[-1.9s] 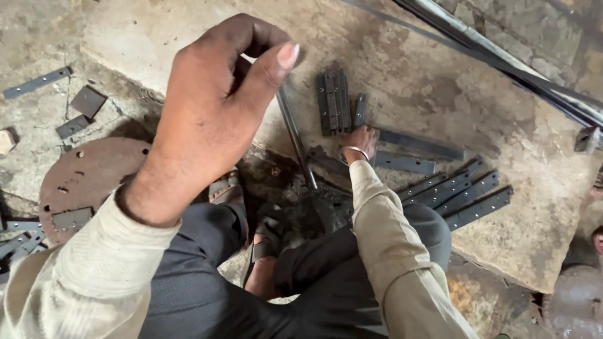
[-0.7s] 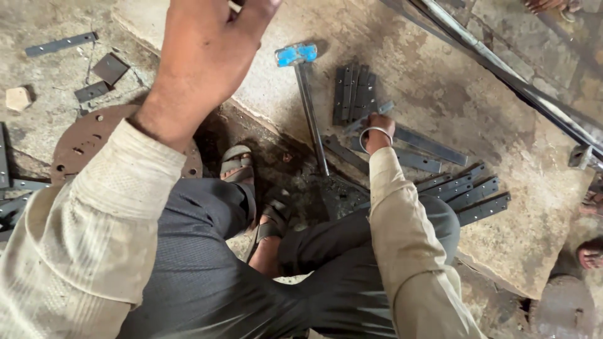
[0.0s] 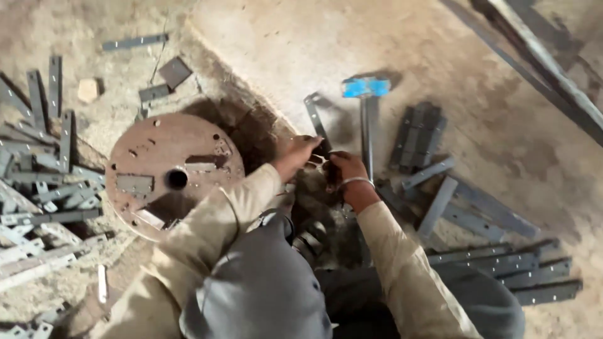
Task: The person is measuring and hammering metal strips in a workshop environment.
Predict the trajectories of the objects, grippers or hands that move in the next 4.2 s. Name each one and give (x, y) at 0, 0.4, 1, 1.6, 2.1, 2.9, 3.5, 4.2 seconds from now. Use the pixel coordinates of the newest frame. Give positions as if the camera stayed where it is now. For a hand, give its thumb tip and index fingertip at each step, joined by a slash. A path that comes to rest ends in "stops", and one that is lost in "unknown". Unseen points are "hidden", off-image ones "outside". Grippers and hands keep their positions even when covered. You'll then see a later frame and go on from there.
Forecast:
blue-headed hammer with steel handle: (367, 122) (367, 122) (352, 106) (325, 133) (319, 117) (300, 109) (297, 113) (331, 118)
flat metal strip with holes: (318, 124) (309, 112) (302, 107) (296, 128) (297, 128) (297, 128) (293, 130) (313, 76)
left hand: (321, 137)/(320, 144) (307, 122)/(315, 133) (299, 113)/(312, 122) (287, 141)/(297, 156) (289, 140)/(296, 158) (289, 143)/(296, 160) (286, 144)/(293, 158) (306, 94)/(305, 93)
right hand: (333, 153)/(329, 153) (330, 147)/(333, 152) (363, 154)/(378, 147) (339, 178)/(342, 185) (341, 148)/(344, 154) (330, 143)/(335, 151) (329, 150)/(340, 161) (351, 149)/(356, 161)

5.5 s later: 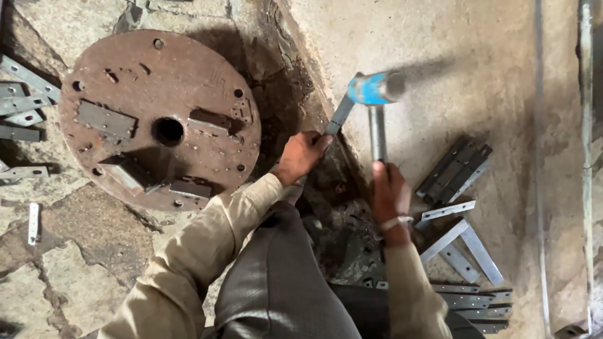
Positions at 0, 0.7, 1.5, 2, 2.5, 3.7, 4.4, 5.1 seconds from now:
blue-headed hammer with steel handle: (377, 124) (427, 113) (429, 111) (429, 111) (404, 136) (397, 137) (418, 133) (422, 138)
flat metal strip with holes: (339, 115) (354, 109) (372, 88) (363, 102) (338, 116) (337, 111) (341, 105) (352, 112)
left hand: (330, 138)/(321, 144) (341, 132)/(346, 140) (366, 99)/(379, 115) (353, 109)/(370, 125) (332, 136)/(325, 137) (318, 130)/(316, 117) (315, 123)/(319, 109) (333, 118)/(333, 132)
right hand: (380, 165)/(377, 176) (410, 147)/(401, 162) (412, 140)/(408, 150) (412, 141)/(408, 151) (398, 171)/(386, 185) (391, 172)/(382, 187) (408, 163)/(395, 176) (407, 164)/(394, 177)

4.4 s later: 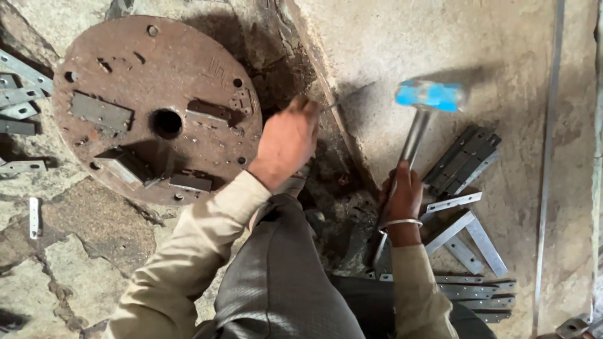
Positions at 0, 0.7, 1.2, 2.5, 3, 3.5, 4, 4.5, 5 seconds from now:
blue-headed hammer with steel handle: (416, 130) (422, 135) (426, 130) (400, 109) (397, 109) (448, 71) (443, 71) (446, 74) (462, 89)
flat metal strip with holes: (337, 102) (349, 108) (342, 110) (335, 95) (331, 98) (362, 97) (360, 85) (359, 89) (350, 98)
left hand: (311, 121)/(315, 106) (330, 114)/(330, 129) (322, 118)/(318, 138) (300, 130)/(312, 100) (311, 126)/(312, 111) (351, 96)/(364, 115) (349, 92)/(363, 117) (349, 91)/(365, 114) (343, 108)/(348, 119)
right hand: (406, 161)/(393, 173) (405, 161)/(392, 174) (405, 169)/(398, 175) (390, 156)/(393, 167) (383, 153)/(387, 167) (415, 134)/(430, 130) (392, 152)/(417, 143) (396, 154)/(421, 145) (448, 201)/(459, 217)

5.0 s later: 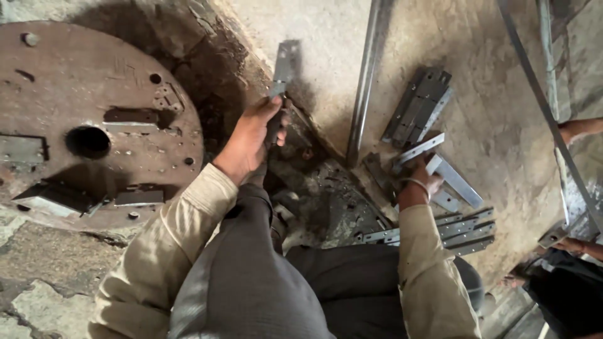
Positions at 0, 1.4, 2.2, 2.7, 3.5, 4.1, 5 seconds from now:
flat metal strip with holes: (281, 85) (400, 23) hidden outside outside outside outside
steel try square: (443, 170) outside hidden hidden hidden hidden hidden
left hand: (276, 98)/(286, 107) (388, 101)/(382, 83) unknown
right hand: (418, 157)/(433, 169) (389, 205)/(404, 169) (583, 266)/outside (491, 212)/(544, 181) (485, 223)/(545, 194) (483, 224)/(541, 195) (485, 229)/(550, 201)

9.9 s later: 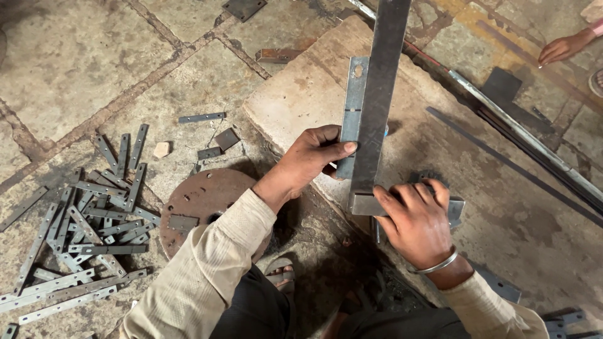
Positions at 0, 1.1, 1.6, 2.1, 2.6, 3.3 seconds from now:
flat metal strip with holes: (352, 117) (333, 105) (349, 104) (355, 104) (356, 104) (353, 110)
left hand: (354, 146)/(357, 147) (318, 116)/(338, 125) (348, 124)/(346, 125) (355, 128)/(353, 125) (356, 128)/(353, 127) (352, 133)/(349, 134)

